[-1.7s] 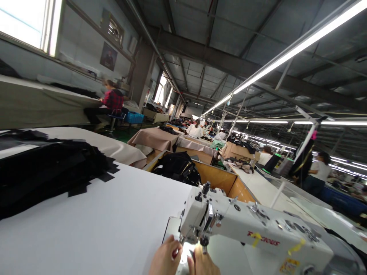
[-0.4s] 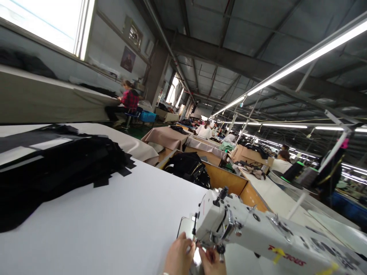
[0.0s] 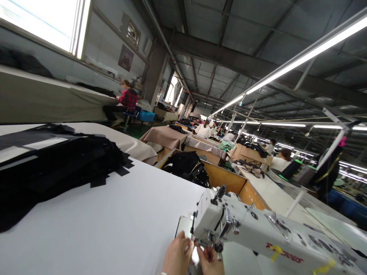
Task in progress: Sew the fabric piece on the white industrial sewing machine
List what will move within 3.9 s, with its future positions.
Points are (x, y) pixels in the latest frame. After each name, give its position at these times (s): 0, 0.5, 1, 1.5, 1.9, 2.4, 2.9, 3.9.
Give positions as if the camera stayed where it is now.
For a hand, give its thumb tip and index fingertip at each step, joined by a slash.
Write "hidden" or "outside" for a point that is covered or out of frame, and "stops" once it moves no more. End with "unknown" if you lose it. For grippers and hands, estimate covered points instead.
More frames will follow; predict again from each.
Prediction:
left hand: (188, 240)/(191, 257) (188, 245)/(190, 260) (186, 248)/(191, 256) (187, 243)/(190, 253) stops

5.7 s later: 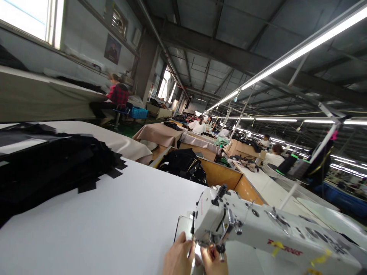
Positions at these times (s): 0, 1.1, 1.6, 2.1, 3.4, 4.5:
left hand: (189, 242)/(193, 257) (186, 244)/(190, 261) (187, 249)/(192, 259) (187, 244)/(192, 252) stops

